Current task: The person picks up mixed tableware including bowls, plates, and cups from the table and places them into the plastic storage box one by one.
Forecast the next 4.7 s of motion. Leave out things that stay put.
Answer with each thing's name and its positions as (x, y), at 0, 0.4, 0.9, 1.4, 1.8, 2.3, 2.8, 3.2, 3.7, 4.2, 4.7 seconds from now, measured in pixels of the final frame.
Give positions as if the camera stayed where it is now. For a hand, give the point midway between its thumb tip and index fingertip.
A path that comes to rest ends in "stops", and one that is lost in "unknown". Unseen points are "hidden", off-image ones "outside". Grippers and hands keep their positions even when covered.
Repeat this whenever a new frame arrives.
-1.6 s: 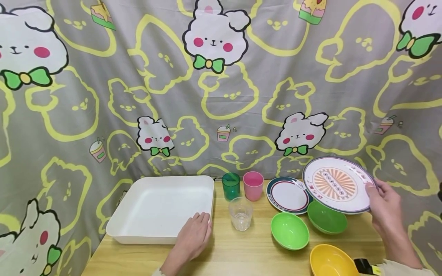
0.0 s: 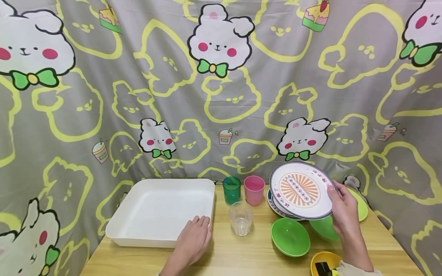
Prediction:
white plate with orange sunburst pattern: (303, 190) (292, 192) (279, 193) (274, 193) (265, 191) (259, 194) (254, 196) (249, 196) (241, 194) (235, 195) (219, 194)
left hand: (209, 229) (209, 230) (210, 229) (219, 209) (231, 191) (234, 189) (231, 193) (226, 192) (219, 190) (212, 190) (196, 189)
right hand: (332, 184) (320, 186) (306, 185) (299, 185) (291, 185) (285, 187) (279, 190) (275, 190) (271, 191) (272, 193) (277, 193)

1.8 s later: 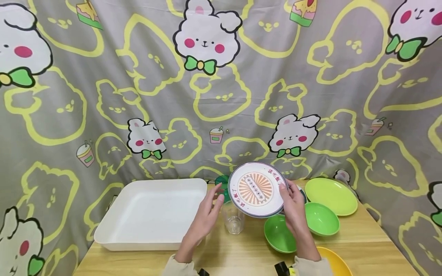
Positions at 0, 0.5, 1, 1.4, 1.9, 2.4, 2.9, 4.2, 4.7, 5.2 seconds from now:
white plate with orange sunburst pattern: (257, 189) (251, 192) (245, 195) (240, 195) (232, 193) (226, 194) (211, 193) (159, 204) (152, 206) (150, 209)
left hand: (222, 191) (226, 188) (222, 192) (217, 192) (210, 190) (203, 190) (187, 190) (135, 207) (128, 208) (125, 211)
right hand: (283, 183) (277, 185) (270, 188) (266, 188) (263, 189) (263, 191) (269, 191) (280, 183) (286, 185) (289, 187)

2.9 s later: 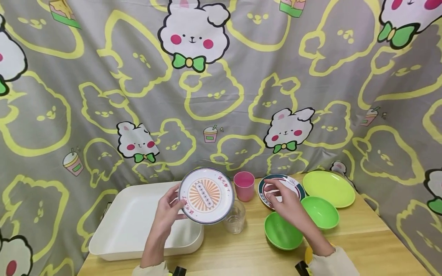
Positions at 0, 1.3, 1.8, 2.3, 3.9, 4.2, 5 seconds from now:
white plate with orange sunburst pattern: (207, 195) (154, 210) (146, 212) (145, 215) hidden (144, 217) (143, 217)
white plate with teal rim and red ring: (282, 192) (282, 192) (282, 192) (280, 194) (280, 188) (281, 187) (283, 181)
left hand: (182, 193) (130, 213) (123, 215) (119, 218) unknown
right hand: (266, 189) (278, 179) (283, 181) (286, 183) (289, 176) (291, 168) (298, 161)

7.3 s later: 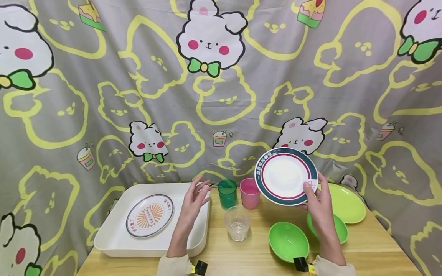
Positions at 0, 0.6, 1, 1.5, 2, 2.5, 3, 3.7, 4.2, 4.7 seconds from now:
white plate with teal rim and red ring: (286, 176) (270, 184) (257, 192) (249, 198) (247, 199) (244, 199) (237, 196) (211, 192) (184, 192) (162, 198)
left hand: (205, 182) (217, 186) (223, 188) (225, 191) (223, 194) (221, 194) (214, 192) (189, 191) (161, 192) (138, 199)
right hand: (314, 177) (296, 179) (283, 183) (272, 186) (270, 188) (267, 188) (266, 186) (285, 175) (306, 175) (323, 184)

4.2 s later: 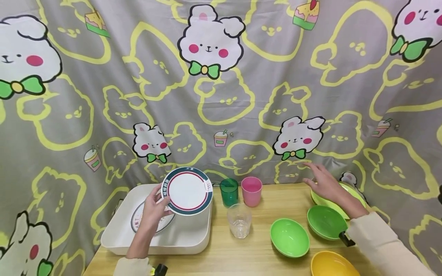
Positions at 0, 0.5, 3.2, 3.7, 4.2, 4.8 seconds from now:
white plate with teal rim and red ring: (187, 191) (166, 197) (153, 215) stops
lime green plate: (338, 199) (338, 199) hidden hidden (345, 190) (349, 179)
left hand: (165, 191) (143, 198) (135, 222) (130, 218) (136, 204) (147, 192)
right hand: (305, 172) (322, 181) unknown

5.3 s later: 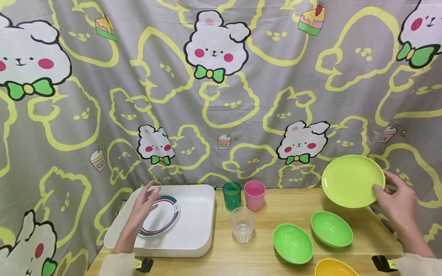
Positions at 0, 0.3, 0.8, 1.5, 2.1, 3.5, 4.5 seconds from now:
lime green plate: (353, 181) (347, 180) (338, 181) (312, 180) (297, 183) (259, 198) (249, 205)
left hand: (154, 186) (160, 183) (173, 179) (189, 177) (202, 181) (228, 190) (228, 197)
right hand: (383, 178) (377, 180) (369, 186) (340, 185) (324, 186) (284, 191) (271, 195)

